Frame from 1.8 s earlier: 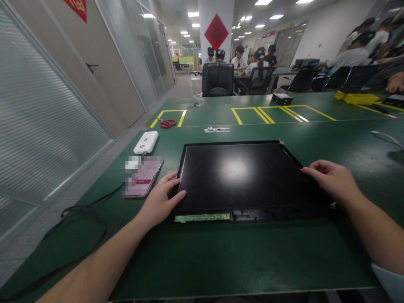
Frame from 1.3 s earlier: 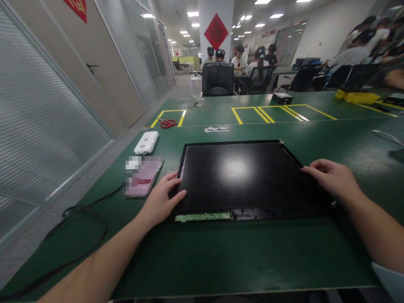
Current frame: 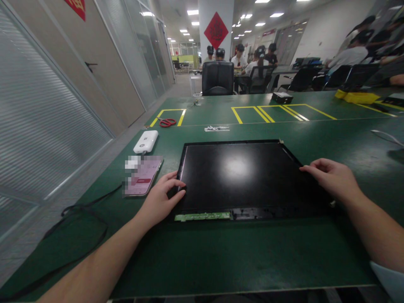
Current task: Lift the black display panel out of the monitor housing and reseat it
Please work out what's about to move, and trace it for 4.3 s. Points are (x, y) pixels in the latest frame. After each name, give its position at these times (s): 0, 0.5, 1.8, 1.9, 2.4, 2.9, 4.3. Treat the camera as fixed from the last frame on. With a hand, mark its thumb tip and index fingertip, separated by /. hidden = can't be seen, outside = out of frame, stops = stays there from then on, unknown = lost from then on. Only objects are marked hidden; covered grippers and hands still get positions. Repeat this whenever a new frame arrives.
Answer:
left hand: (184, 191)/(185, 188) (182, 190)/(181, 170) (178, 183)/(174, 168) (177, 183)/(173, 168) (178, 186)/(172, 167) (184, 188)/(185, 174) (185, 191)/(185, 169)
right hand: (301, 168)/(310, 172) (305, 166)/(307, 168) (298, 173)/(296, 168) (299, 173)/(296, 168) (298, 174)/(295, 168) (298, 174)/(295, 168) (298, 169)/(297, 163)

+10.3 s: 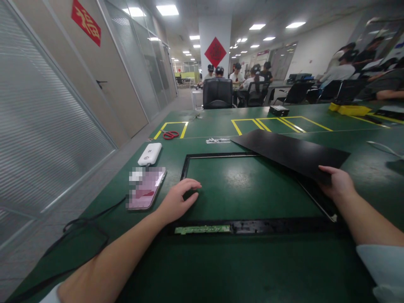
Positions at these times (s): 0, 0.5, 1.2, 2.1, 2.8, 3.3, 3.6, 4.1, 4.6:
black display panel: (292, 154) (273, 162) (240, 175) (233, 177) (233, 181) (234, 181) (235, 180) (236, 179) (238, 178)
left hand: (197, 193)/(202, 190) (186, 175)/(185, 168) (185, 178)/(183, 163) (182, 175)/(178, 161) (180, 173)/(179, 163) (182, 171)/(181, 162) (181, 173)/(182, 166) (185, 176)/(186, 165) (185, 181)/(187, 167)

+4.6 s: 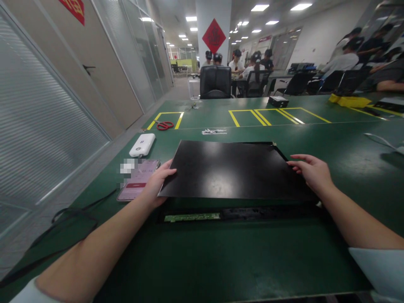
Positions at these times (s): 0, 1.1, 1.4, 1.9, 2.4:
right hand: (290, 162)/(290, 157) (291, 164)/(288, 160) (292, 166)/(284, 163) stops

